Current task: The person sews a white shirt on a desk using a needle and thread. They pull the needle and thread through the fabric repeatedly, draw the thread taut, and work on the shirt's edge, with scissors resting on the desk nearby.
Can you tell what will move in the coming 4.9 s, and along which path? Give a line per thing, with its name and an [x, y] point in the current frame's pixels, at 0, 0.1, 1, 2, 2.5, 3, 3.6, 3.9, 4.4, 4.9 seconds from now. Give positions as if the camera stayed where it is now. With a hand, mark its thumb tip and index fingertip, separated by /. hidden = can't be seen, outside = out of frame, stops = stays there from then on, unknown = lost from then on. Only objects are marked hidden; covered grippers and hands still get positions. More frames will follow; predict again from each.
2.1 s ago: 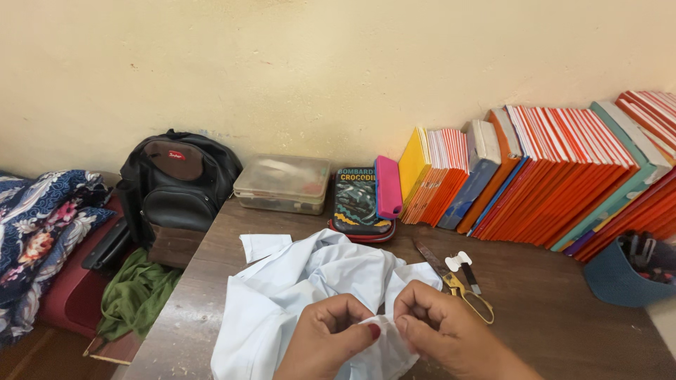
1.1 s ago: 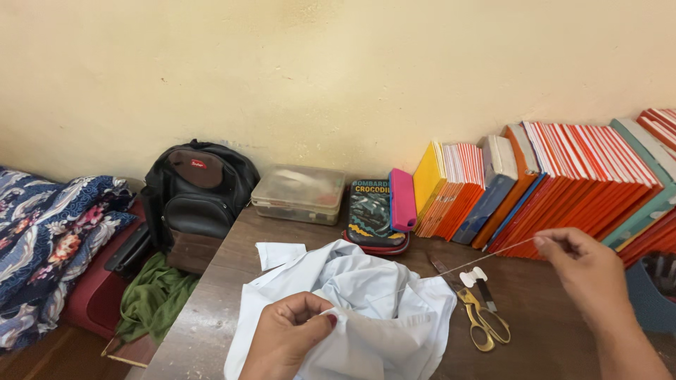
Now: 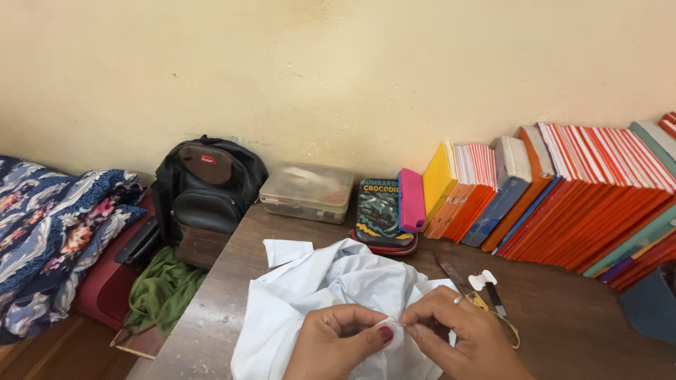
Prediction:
sewing needle with white thread: [400, 323] [402, 324] [406, 328] [395, 337] [641, 232] outside [399, 319] [403, 324] [397, 325] [388, 311]
left hand: [388, 332]/[387, 324] [387, 331]/[388, 325] [393, 336]/[394, 329] [398, 336]/[399, 332] [374, 316]/[373, 315] [383, 317]/[383, 318] [392, 322]/[394, 320] [391, 322]/[393, 317] [391, 324]/[389, 314] [385, 315]/[379, 309]
right hand: [411, 330]/[407, 319] [415, 331]/[410, 322] [421, 334]/[417, 328] [399, 347]/[401, 333] [652, 237]/[636, 249] [640, 275]/[640, 273] [413, 333]/[408, 318] [412, 338]/[407, 318] [406, 333]/[403, 313] [397, 321]/[396, 307]

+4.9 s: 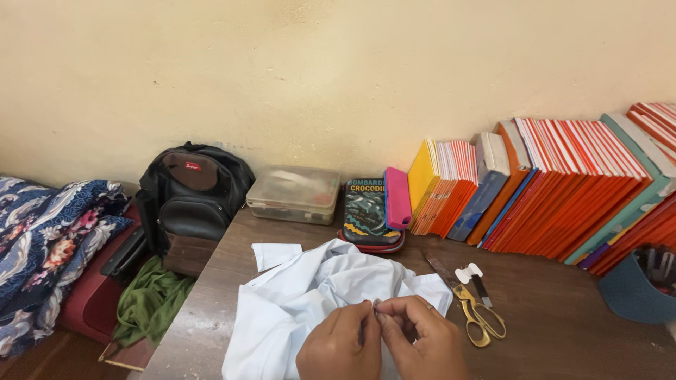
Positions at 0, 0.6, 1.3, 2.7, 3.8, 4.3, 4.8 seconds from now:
sewing needle with white thread: [375, 308] [378, 303] [388, 311] [466, 236] [509, 220] [387, 313] [394, 326]
left hand: [371, 313]/[366, 306] [373, 312]/[369, 308] [383, 325]/[381, 315] [405, 347]/[405, 339] [407, 347]/[406, 340] [398, 350]/[397, 343] [389, 340]/[390, 334]
right hand: [384, 318]/[383, 304] [386, 315]/[382, 300] [397, 307]/[385, 314] [503, 219]/[500, 227] [528, 205]/[523, 203] [393, 303]/[386, 303] [401, 329]/[392, 328]

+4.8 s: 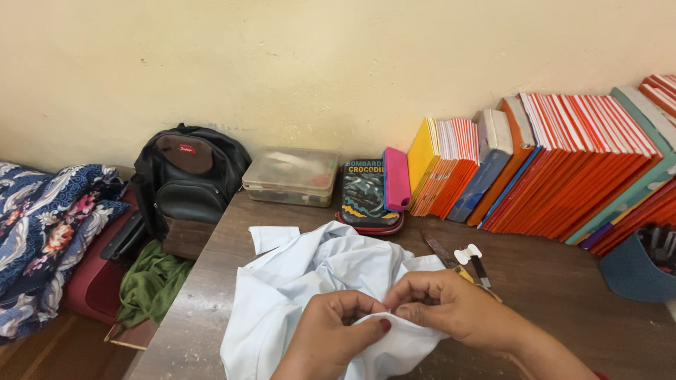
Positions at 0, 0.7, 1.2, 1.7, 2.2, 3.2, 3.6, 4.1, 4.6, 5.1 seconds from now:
sewing needle with white thread: [391, 310] [399, 310] [402, 312] [400, 308] [402, 311] [402, 310] [403, 310] [405, 309] [405, 315] [409, 316]
right hand: [398, 313]/[389, 312] [405, 311]/[399, 314] [412, 315]/[403, 317] [404, 309]/[405, 314] [406, 313]/[409, 316] [406, 308]/[408, 314] [409, 308]/[408, 312] [412, 309]/[409, 312] [408, 316]/[410, 318] [412, 316]/[410, 317]

